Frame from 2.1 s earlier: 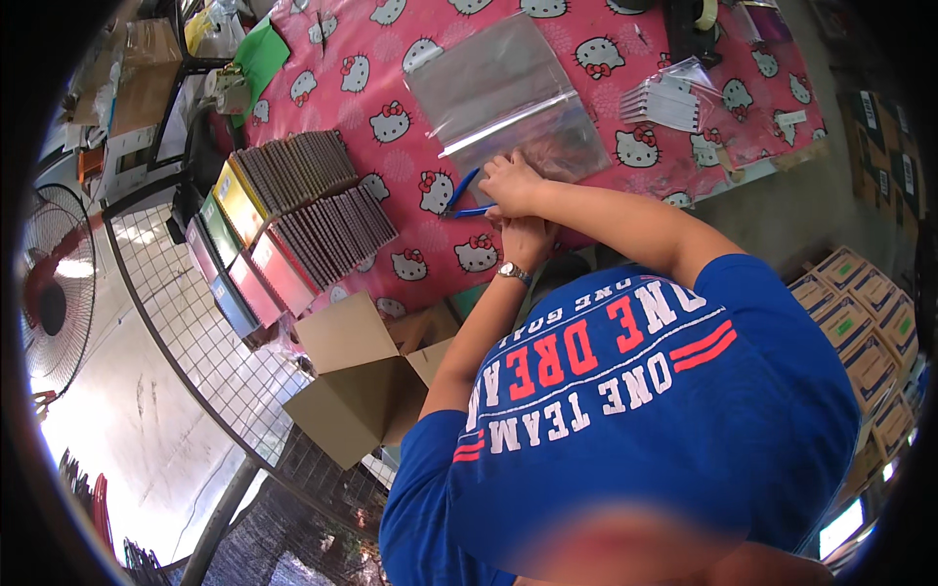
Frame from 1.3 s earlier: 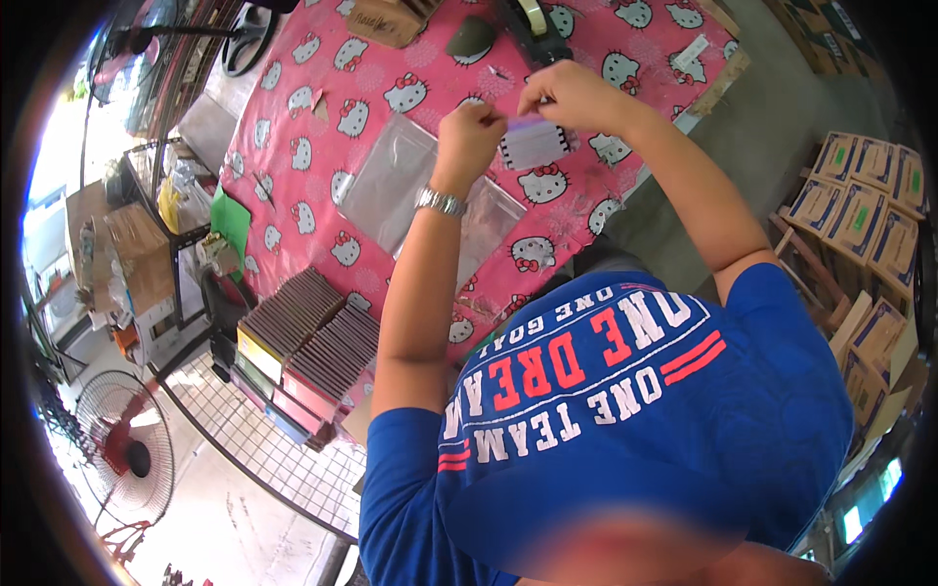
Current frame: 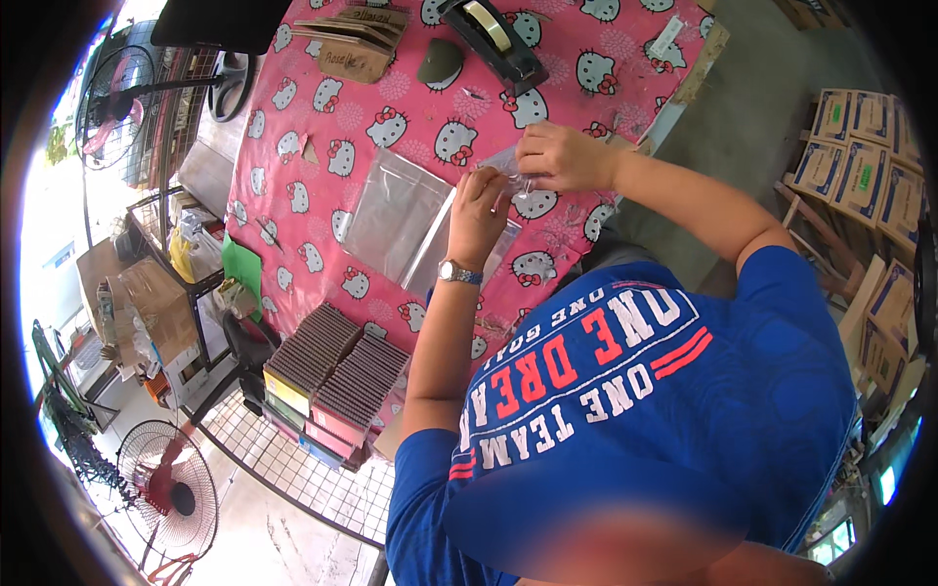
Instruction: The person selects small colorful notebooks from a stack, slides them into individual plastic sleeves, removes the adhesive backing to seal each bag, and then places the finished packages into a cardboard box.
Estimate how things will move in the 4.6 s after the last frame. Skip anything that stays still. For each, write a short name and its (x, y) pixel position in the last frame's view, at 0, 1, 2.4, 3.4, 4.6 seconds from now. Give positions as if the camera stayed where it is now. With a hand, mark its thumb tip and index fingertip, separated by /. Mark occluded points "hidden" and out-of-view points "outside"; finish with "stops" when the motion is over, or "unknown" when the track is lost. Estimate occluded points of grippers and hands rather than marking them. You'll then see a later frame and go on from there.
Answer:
plastic-wrapped notebook bundle with purple cover: (507, 174) (523, 176) outside outside outside
dark green stone paperweight: (440, 62) (440, 62) (440, 62) (353, 231) hidden
left hand: (508, 196)/(508, 175) (502, 177)/(513, 153) (446, 215)/(442, 202) (428, 360)/(421, 348) (289, 403)/(287, 412)
right hand: (538, 186)/(530, 174) (535, 107)/(533, 112) outside (369, 241)/(338, 233) (273, 373)/(264, 361)

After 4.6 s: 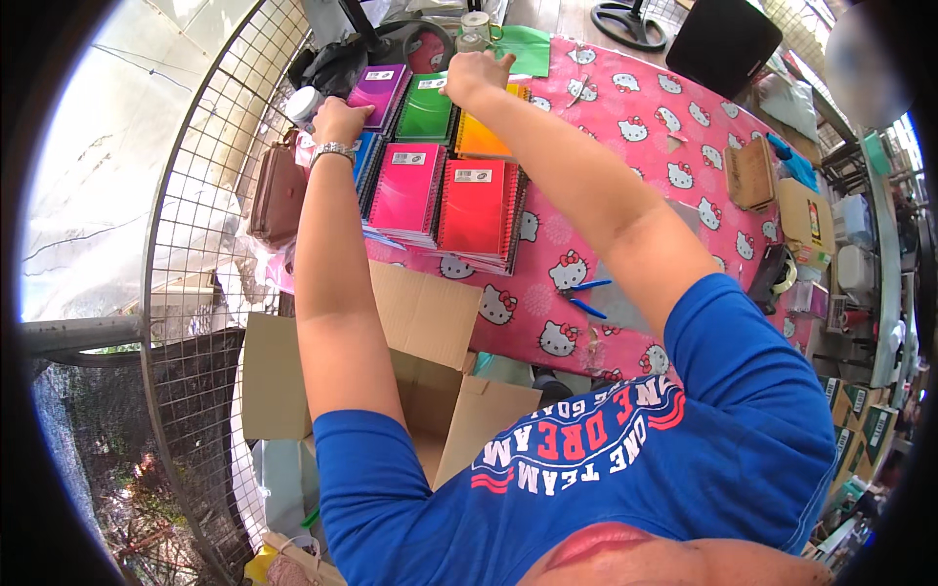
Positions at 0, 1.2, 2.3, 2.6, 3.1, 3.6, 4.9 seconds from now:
bundle of colorful spiral notebooks with blue cover: hidden (444, 300) (399, 344) (476, 366) (658, 310) (664, 294) (651, 258)
left hand: (371, 109)/(342, 108) (416, 304)/(414, 280) (368, 347)/(372, 307) (418, 354)/(438, 323) (639, 304)/(632, 277) (640, 316)/(641, 269) (620, 235)/(604, 221)
right hand: (451, 88)/(461, 75) (493, 192)/(528, 159) (326, 211)/(329, 172) (384, 272)/(366, 272) (652, 320)/(659, 272) (638, 318)/(663, 275) (654, 262)/(644, 265)

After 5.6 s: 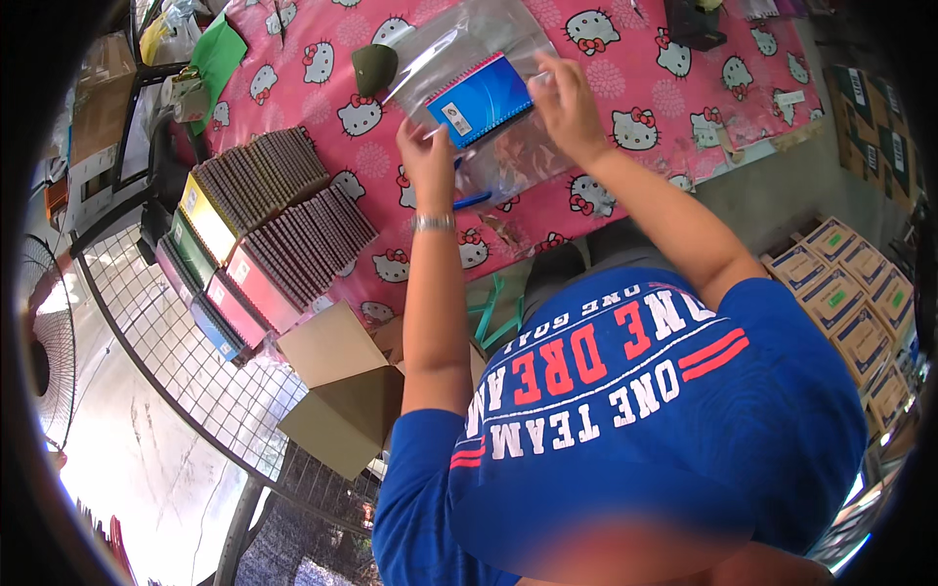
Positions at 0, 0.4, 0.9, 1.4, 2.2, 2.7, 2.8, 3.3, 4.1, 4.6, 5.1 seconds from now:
blue-handled pliers: (467, 196) (463, 204) (494, 211) (471, 202) (475, 211) stops
left hand: (451, 128)/(418, 121) (452, 212)/(440, 201) (472, 177)/(467, 160) (443, 180)/(438, 168) (462, 210)/(466, 191) (467, 195)/(454, 175) (437, 157)/(411, 141) (529, 156)/(502, 119) (537, 150)/(509, 113) (464, 94)/(452, 68) (470, 120)/(468, 90)
right hand: (524, 91)/(529, 81) (503, 160)/(500, 151) (551, 144)/(545, 133) (560, 117)/(554, 110) (549, 93)/(539, 87) (549, 93)/(539, 87) (546, 90)/(537, 84) (513, 71)/(503, 57) (465, 39)/(461, 33) (486, 84)/(462, 62) (488, 93)/(477, 85)

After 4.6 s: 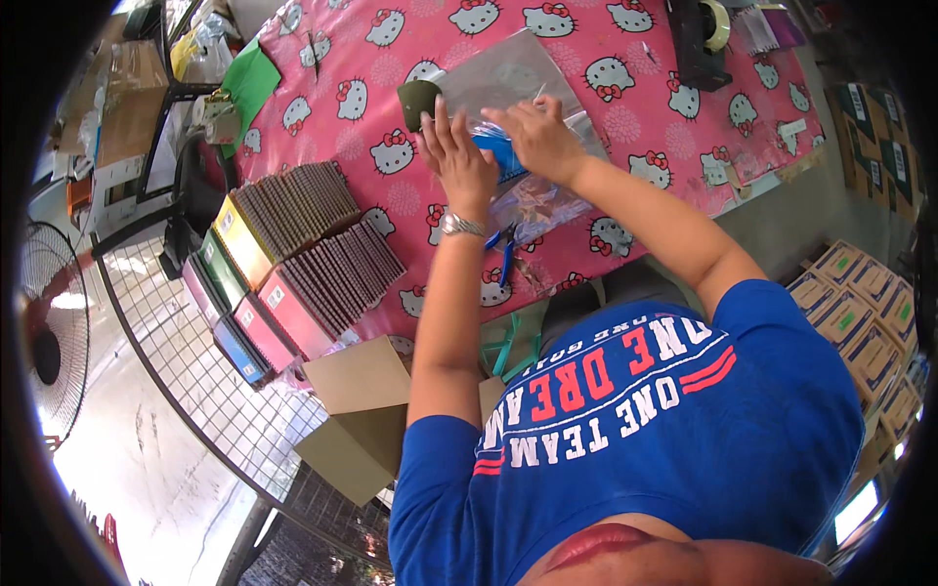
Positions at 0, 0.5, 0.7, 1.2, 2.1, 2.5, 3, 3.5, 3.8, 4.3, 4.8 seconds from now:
bundle of colorful spiral notebooks with blue cover: (495, 151) (508, 160) (511, 152) (501, 139) (490, 142) (490, 151) (493, 147) (545, 150) (586, 154) (587, 150) (594, 152)
clear plastic wrapping sheet: (501, 144) (508, 152) (509, 148) (509, 137) (495, 138) (492, 149) (495, 145) (534, 153) (572, 157) stops
left hand: (485, 142)/(475, 117) (491, 167)/(489, 139) (491, 163)/(486, 138) (490, 158)/(490, 156) (491, 178)/(486, 152) (499, 173)/(498, 152) (501, 191)/(495, 161) (475, 94)/(497, 129) (498, 135)/(525, 147) (548, 163)/(551, 143) (560, 196)/(563, 171)
right hand: (506, 133)/(484, 112) (508, 142)/(498, 134) (549, 132)/(543, 118) (487, 222)/(491, 157) (704, 94)/(705, 95) (490, 143)/(497, 134) (540, 121)/(554, 107) (593, 132)/(558, 148) (628, 124)/(601, 129) (581, 156)/(571, 144) (598, 191)/(595, 171)

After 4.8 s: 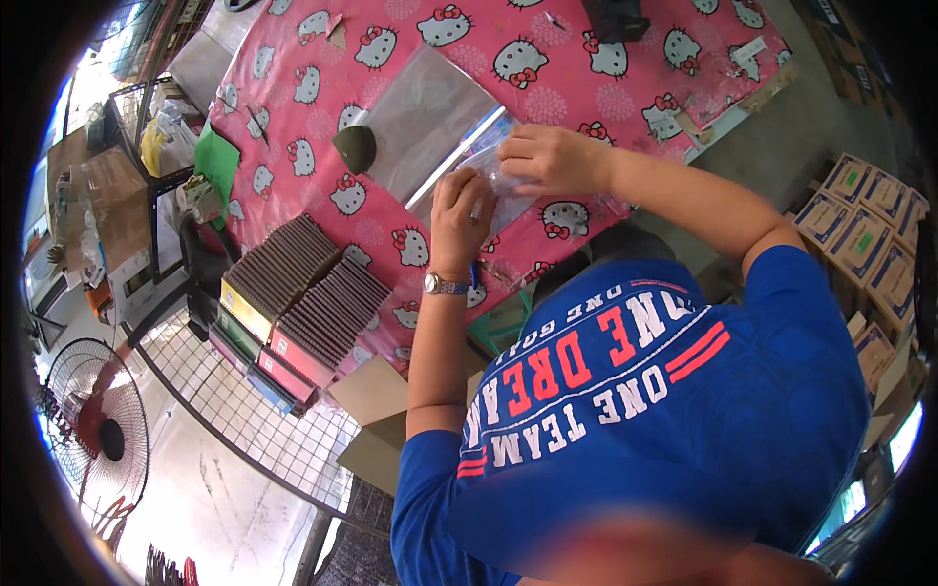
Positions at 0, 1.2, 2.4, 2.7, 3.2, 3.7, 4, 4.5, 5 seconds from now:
bundle of colorful spiral notebooks with blue cover: (490, 164) (491, 160) (448, 185) (448, 192) (449, 188) (453, 192) (446, 190) (446, 179) (452, 180)
clear plastic wrapping sheet: (490, 164) (491, 160) (448, 185) (443, 184) (449, 188) (453, 192) (446, 190) (446, 179) (452, 180)
left hand: (492, 200)/(485, 179) (486, 174)/(478, 152) (425, 195)/(408, 176) (398, 212)/(391, 185) (429, 205)/(433, 168) (436, 212)/(433, 188) (447, 213)/(439, 198) (439, 198)/(423, 198) (445, 196)/(429, 177)
right hand: (523, 188)/(512, 171) (479, 137)/(492, 122) (444, 188)/(444, 151) (477, 144)/(461, 129) (465, 177)/(447, 163) (473, 188)/(454, 178) (460, 206)/(457, 190) (604, 4)/(608, 3) (647, 25)/(642, 27)

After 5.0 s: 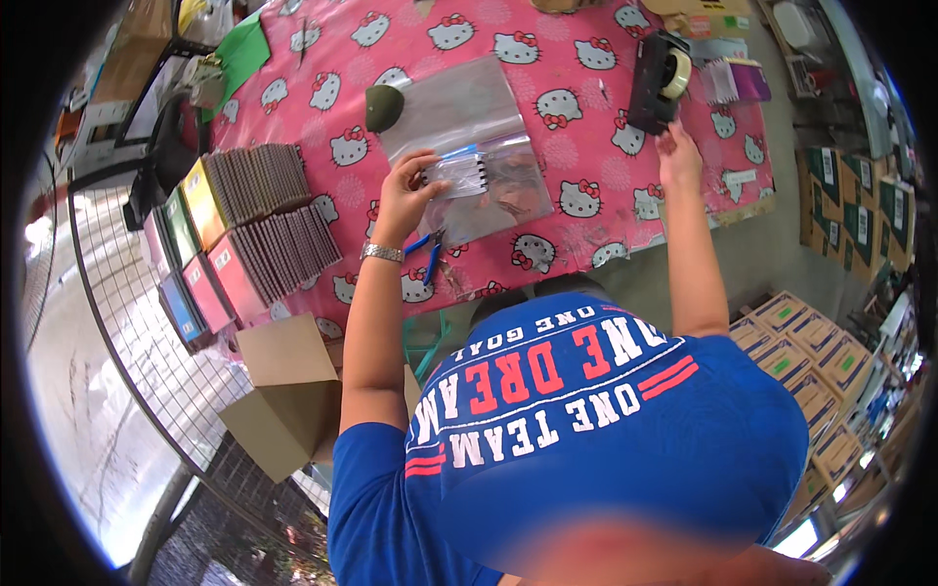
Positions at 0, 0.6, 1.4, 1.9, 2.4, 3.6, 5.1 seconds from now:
bundle of colorful spiral notebooks with blue cover: (457, 174) (461, 173) (462, 184) (468, 184) (472, 173) (744, 74) hidden
clear plastic wrapping sheet: (457, 174) (461, 173) (462, 184) (468, 184) (472, 173) (744, 74) hidden
left hand: (445, 185)/(438, 163) (452, 180)/(448, 160) (457, 189)/(453, 166) (459, 192)/(454, 169) (468, 206)/(474, 161) (377, 255)/(367, 237) (158, 291)/(151, 277)
right hand: (672, 125)/(667, 126) (455, 172)/(463, 144) (470, 153)/(480, 136) (463, 169)/(473, 148) (495, 168)/(489, 144) (766, 78)/(778, 104) (175, 177)/(174, 139)

